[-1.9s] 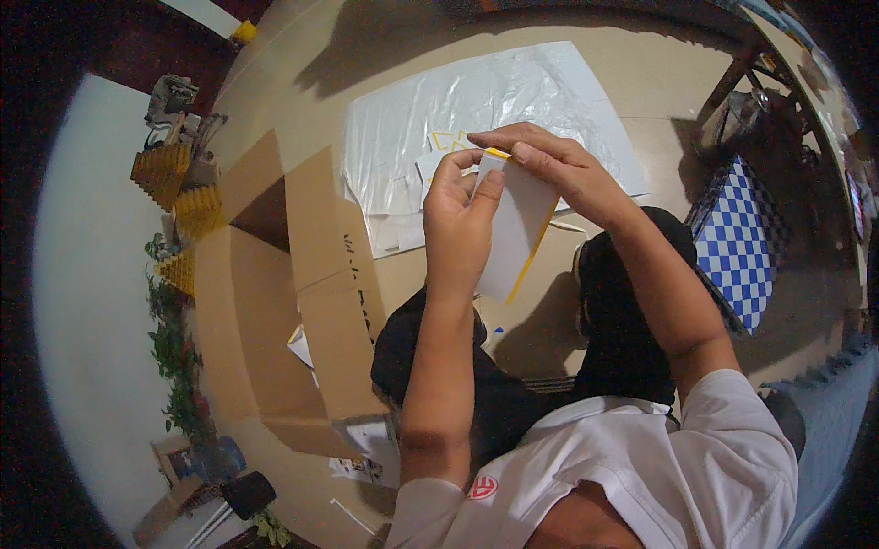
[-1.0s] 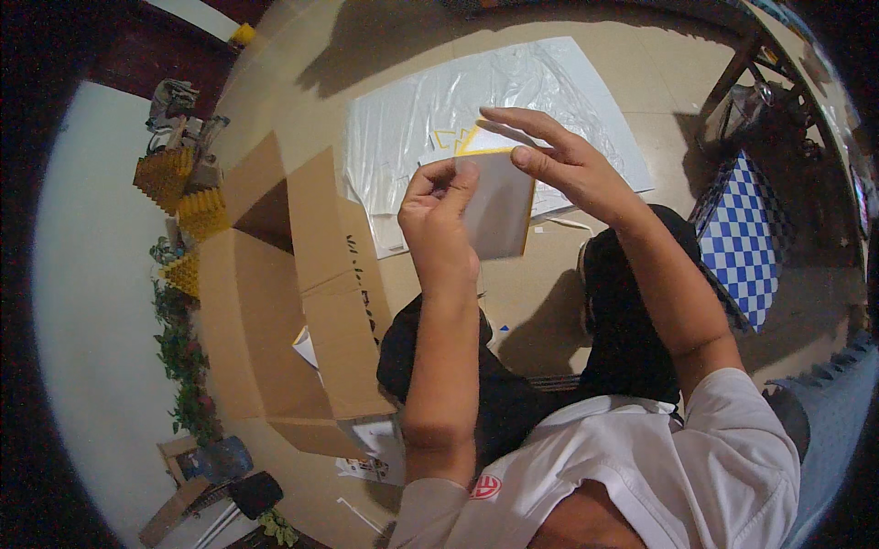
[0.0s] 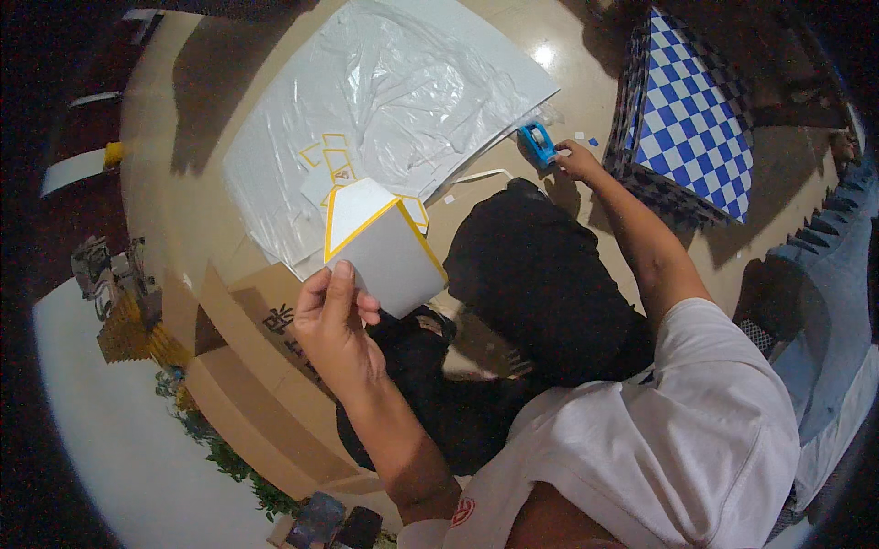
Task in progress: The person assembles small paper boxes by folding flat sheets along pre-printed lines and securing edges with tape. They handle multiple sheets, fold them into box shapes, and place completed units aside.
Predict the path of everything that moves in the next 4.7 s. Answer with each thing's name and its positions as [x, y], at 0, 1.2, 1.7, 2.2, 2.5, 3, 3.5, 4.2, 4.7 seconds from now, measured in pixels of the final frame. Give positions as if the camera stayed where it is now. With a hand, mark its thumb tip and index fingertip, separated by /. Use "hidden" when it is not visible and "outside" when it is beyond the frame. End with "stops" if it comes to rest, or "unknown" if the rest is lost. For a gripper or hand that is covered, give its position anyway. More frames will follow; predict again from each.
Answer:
folded white paper box with yellow trim: [385, 247] [378, 220] [300, 199] [230, 300] [250, 290] [250, 303] [286, 278] [277, 235] [287, 224]
left hand: [338, 265]/[338, 268] [342, 229]/[342, 231] [330, 248]/[331, 249] [328, 318]/[311, 329] [312, 327]/[298, 326] [292, 345]/[286, 330] [302, 320]/[308, 300] [339, 299]/[335, 285] [334, 289]/[351, 270]
right hand: [554, 156]/[555, 147] [556, 175]/[556, 179] [364, 178]/[342, 117] [302, 278]/[300, 195] [286, 293]/[263, 196] [296, 377]/[210, 205] [344, 347]/[260, 207] [321, 259]/[314, 161] [330, 266]/[326, 157]

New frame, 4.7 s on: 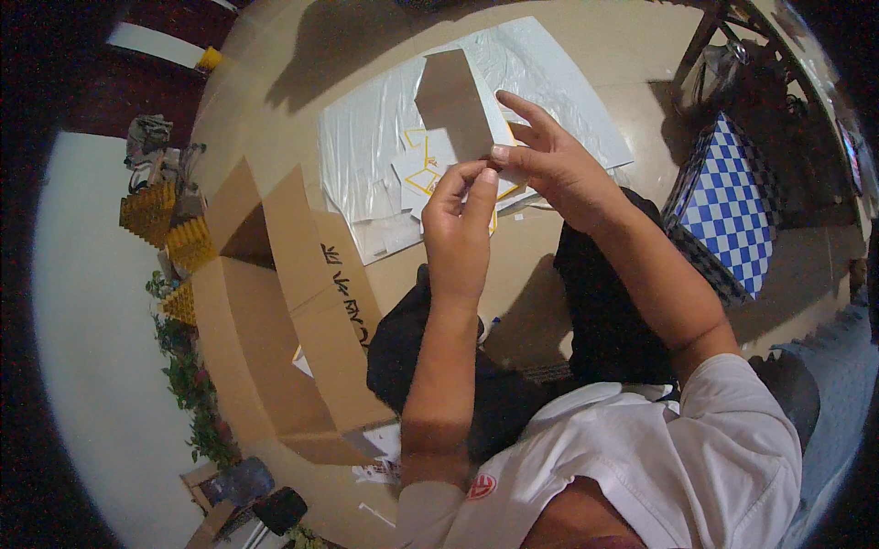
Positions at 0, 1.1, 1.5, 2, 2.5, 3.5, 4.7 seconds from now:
folded white paper box with yellow trim: [470, 121] [432, 170] [436, 171] [440, 177] [453, 179] [501, 180] [462, 170]
left hand: [485, 174]/[496, 173] [493, 185]/[493, 183] [481, 180]/[479, 172] [487, 175]/[485, 169] [489, 176]/[488, 178] [516, 189]/[511, 187] [501, 175]/[500, 177]
right hand: [497, 153]/[499, 106] [493, 154]/[465, 148] [501, 167]/[477, 155] [499, 165]/[478, 153] [588, 111]/[567, 107] [609, 212]/[608, 216] [580, 198]/[578, 197]

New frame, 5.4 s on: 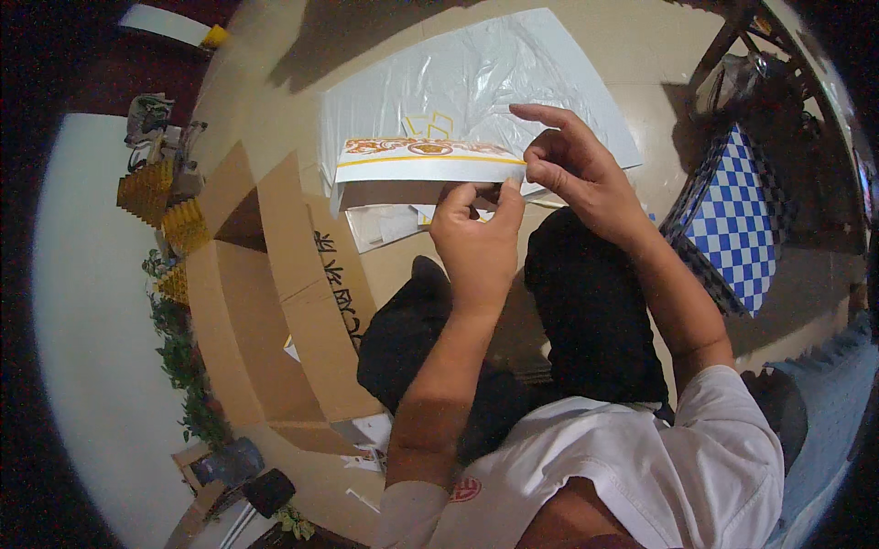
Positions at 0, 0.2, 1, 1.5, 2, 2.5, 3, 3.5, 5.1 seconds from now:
folded white paper box with yellow trim: [429, 165] [422, 159] [430, 144] [497, 164] [505, 198] [499, 212] [510, 222] [519, 223] [527, 200]
left hand: [513, 182]/[504, 177] [515, 184]/[504, 179] [513, 192]/[521, 177] [547, 263]/[549, 238] [497, 218]/[510, 192] [483, 175]/[492, 162] [496, 166]/[505, 166] [509, 167]/[514, 169] [515, 186]/[510, 187]
right hand: [528, 171]/[518, 115] [524, 170]/[517, 121] [525, 204]/[507, 132] [530, 177]/[514, 63] [506, 206]/[493, 107] [504, 191]/[484, 117] [516, 168]/[484, 121] [526, 151]/[492, 125] [612, 218]/[613, 216]

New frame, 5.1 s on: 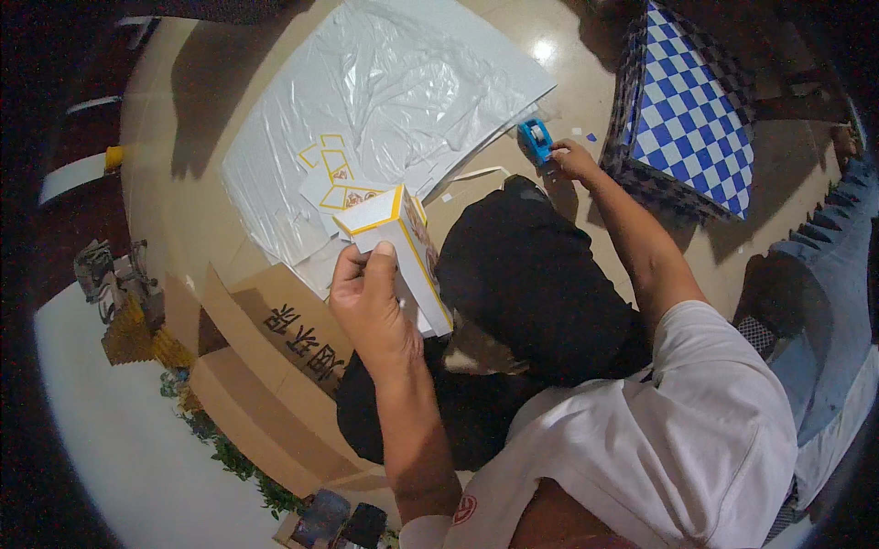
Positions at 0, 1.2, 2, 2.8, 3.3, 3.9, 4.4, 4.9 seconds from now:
folded white paper box with yellow trim: [402, 250] [395, 249] [394, 280] [359, 321] [367, 289] [304, 339] [252, 392] hidden
left hand: [379, 245]/[377, 244] [368, 240]/[366, 236] [394, 254]/[400, 253] [415, 285]/[407, 280] [402, 317]/[397, 299] [415, 335]/[397, 332] [303, 389]/[287, 383] [269, 405]/[253, 398]
right hand: [549, 153]/[550, 150] [550, 163]/[548, 169] [402, 237]/[315, 189] [427, 258]/[325, 251] [399, 303]/[332, 218] [383, 364]/[313, 252] [320, 311]/[299, 262] [364, 248]/[352, 223]

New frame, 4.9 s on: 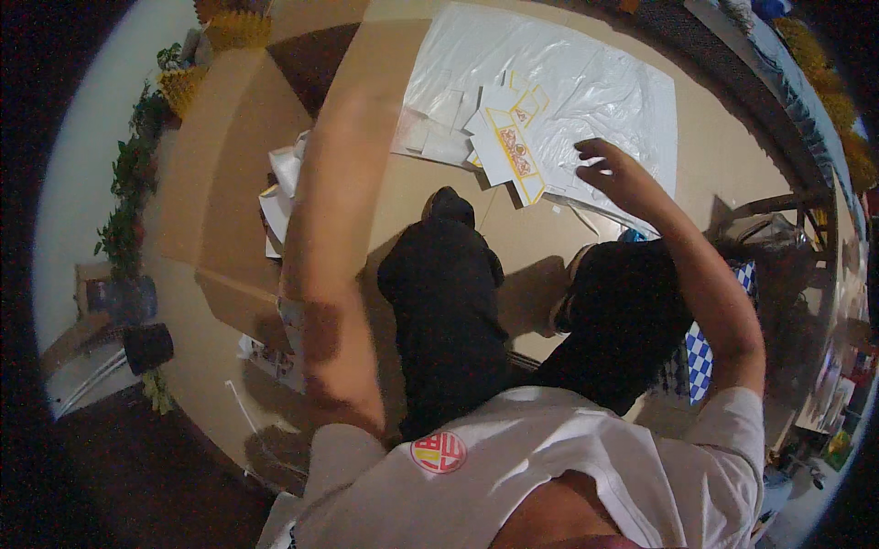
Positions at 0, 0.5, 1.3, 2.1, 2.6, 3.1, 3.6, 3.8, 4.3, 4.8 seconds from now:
flat white box sheet with yellow lines and red print: [510, 154] [512, 151] [504, 162] [502, 160] [513, 78] [485, 146] [474, 141] [486, 145] [489, 147] [457, 145]
left hand: [398, 124]/[378, 102] [585, 313]/[582, 301] [594, 311]/[591, 297] [597, 308]/[597, 291] [573, 173]/[520, 140] [501, 177]/[506, 168] [484, 168]/[495, 165] [492, 170]/[502, 169] [492, 170]/[504, 168] [466, 165]/[471, 169]
right hand: [581, 172]/[579, 153] [523, 198]/[533, 175] [525, 199]/[522, 194] [534, 187]/[534, 184] [569, 128]/[566, 117] [711, 326]/[720, 312] [569, 464]/[552, 462] [574, 465]/[556, 460] [583, 471]/[564, 460] [601, 479]/[580, 462]

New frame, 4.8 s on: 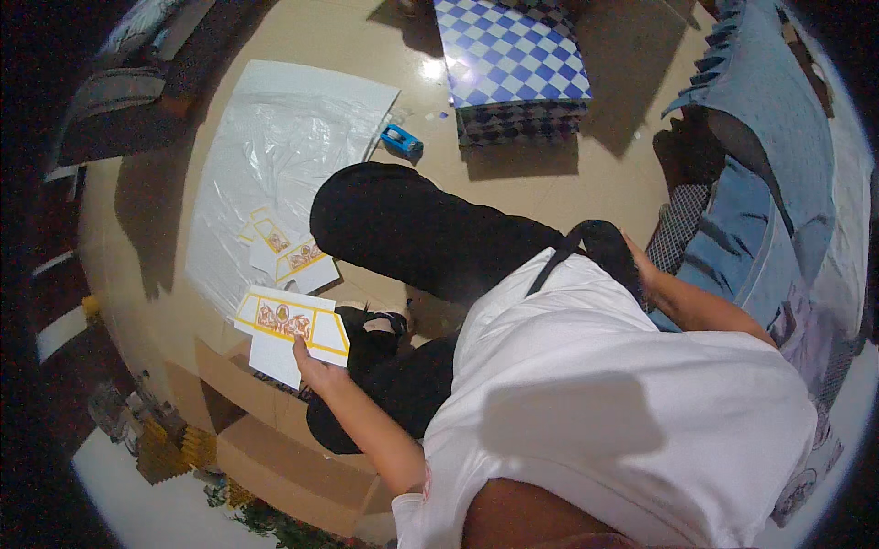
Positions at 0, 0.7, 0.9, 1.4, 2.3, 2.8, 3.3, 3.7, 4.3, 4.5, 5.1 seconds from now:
flat white box sheet with yellow lines and red print: [286, 327] [287, 330] [288, 329] [291, 329] [220, 266] [228, 271] [222, 271] [248, 280] [254, 283] [260, 279] [265, 277]
left hand: [295, 333]/[301, 319] [295, 337]/[302, 325] [295, 337]/[302, 325] [299, 335]/[305, 322] [247, 289]/[233, 274] [220, 295]/[202, 320] [219, 282]/[184, 326] [213, 272]/[198, 286] [216, 270]/[202, 285] [219, 265]/[209, 271] [220, 293]/[226, 290]
right hand: [620, 227]/[594, 242] [604, 243]/[589, 248] [603, 241]/[587, 249] [602, 245]/[590, 256] [215, 202]/[220, 193] [210, 236]/[215, 238] [205, 229]/[212, 236] [215, 246]/[221, 252] [220, 257]/[224, 261] [222, 260]/[226, 264] [219, 239]/[225, 238]

